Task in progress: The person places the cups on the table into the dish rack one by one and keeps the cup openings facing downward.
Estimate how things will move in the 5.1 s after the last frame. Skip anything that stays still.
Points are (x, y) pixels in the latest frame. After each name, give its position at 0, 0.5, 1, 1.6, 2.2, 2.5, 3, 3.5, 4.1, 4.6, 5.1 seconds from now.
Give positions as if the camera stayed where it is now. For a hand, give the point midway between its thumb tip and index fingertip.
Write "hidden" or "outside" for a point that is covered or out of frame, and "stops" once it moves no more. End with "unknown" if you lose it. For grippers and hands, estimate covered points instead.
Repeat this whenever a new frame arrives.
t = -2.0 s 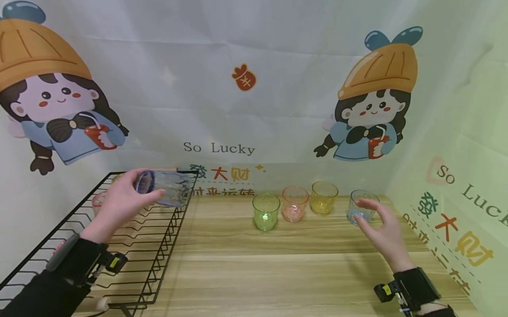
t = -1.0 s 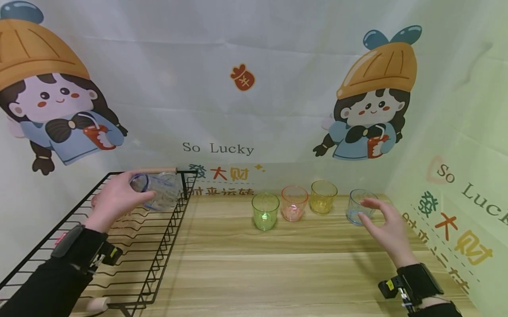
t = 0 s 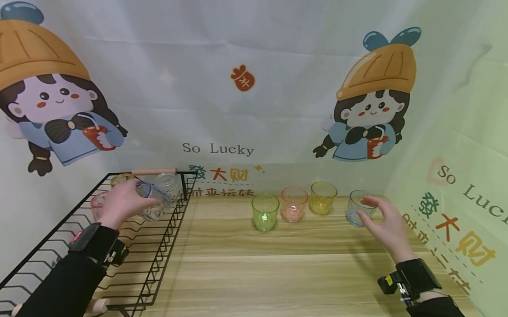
blue transparent cup: (155, 200) (155, 205) (157, 209) stops
left hand: (151, 188) (154, 192) (158, 197) (161, 197) (161, 197) (162, 196) (163, 185) (164, 179) (171, 179) (177, 182) (181, 188)

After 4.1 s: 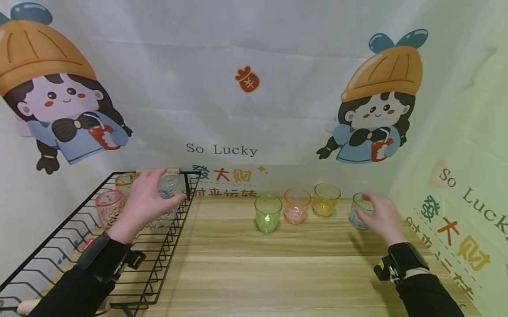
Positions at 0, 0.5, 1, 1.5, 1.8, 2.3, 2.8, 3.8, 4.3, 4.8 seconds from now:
blue transparent cup: (364, 210) (364, 210) (364, 210) (364, 210) (364, 210) (363, 210) (364, 211) (366, 212) (364, 211) (354, 205)
left hand: (175, 179) (180, 183) (185, 188) (189, 191) (191, 193) (197, 195) (205, 195) (215, 193) (217, 193) (221, 194)
right hand: (345, 199) (345, 199) (345, 202) (342, 203) (342, 204) (343, 204) (347, 207) (353, 210) (352, 208) (343, 204)

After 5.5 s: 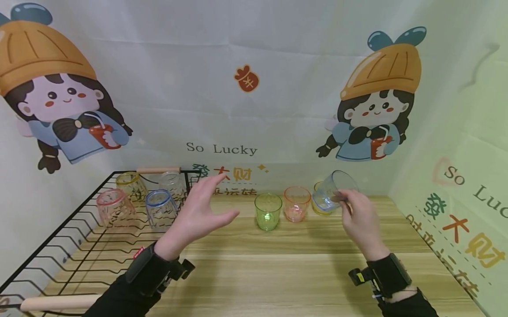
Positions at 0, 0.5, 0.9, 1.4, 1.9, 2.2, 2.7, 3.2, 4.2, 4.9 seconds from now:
blue transparent cup: (334, 192) (322, 188) (313, 186) (301, 183) (291, 184) (287, 186) (280, 189) (275, 190) (272, 190) (269, 189)
left hand: (227, 191) (230, 190) (232, 190) (236, 190) (241, 190) (244, 190) (248, 189) (251, 188) stops
right hand: (327, 196) (317, 193) (310, 192) (302, 191) (296, 193) (294, 195) (289, 198) (286, 199) (280, 199) (285, 196)

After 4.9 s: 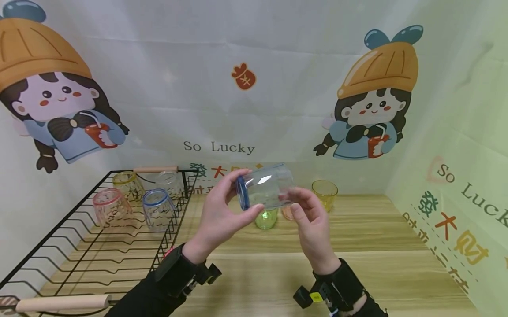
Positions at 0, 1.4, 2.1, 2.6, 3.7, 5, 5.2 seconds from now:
blue transparent cup: (266, 188) (236, 191) (218, 186) (207, 191) (176, 196) (141, 197) (135, 200)
left hand: (250, 188) (219, 189) (204, 184) (195, 188) (168, 189) (134, 189) (130, 191)
right hand: (282, 195) (287, 199) (295, 200) (298, 202) (304, 205) stops

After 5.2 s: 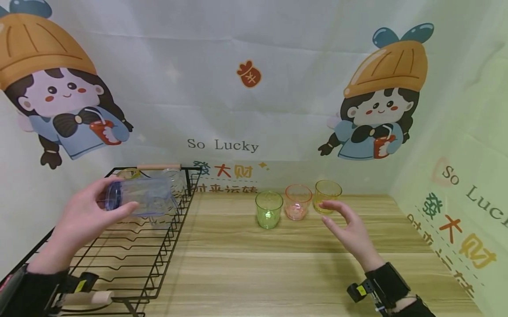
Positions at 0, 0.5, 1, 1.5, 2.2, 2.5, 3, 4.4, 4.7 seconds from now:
blue transparent cup: (139, 197) (126, 205) (120, 212) (115, 221) (105, 230) (103, 230) (97, 231) stops
left hand: (134, 189) (124, 194) (117, 200) (112, 207) (103, 214) (101, 214) (98, 216) (101, 214) (102, 214)
right hand: (311, 207) (313, 208) (313, 208) (314, 207) (318, 206) (321, 201) stops

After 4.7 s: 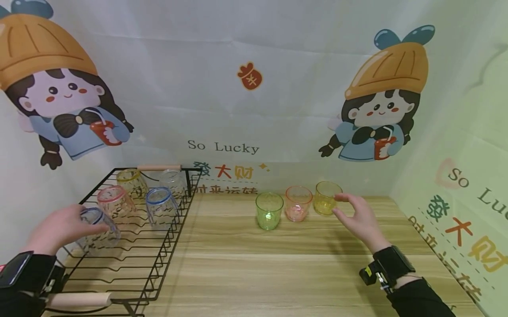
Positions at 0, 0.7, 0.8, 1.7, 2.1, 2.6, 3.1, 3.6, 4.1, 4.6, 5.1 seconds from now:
left hand: (102, 215) (101, 213) (101, 210) (103, 196) (103, 194) (110, 191) (119, 191) (128, 193) (141, 197) (151, 200) unknown

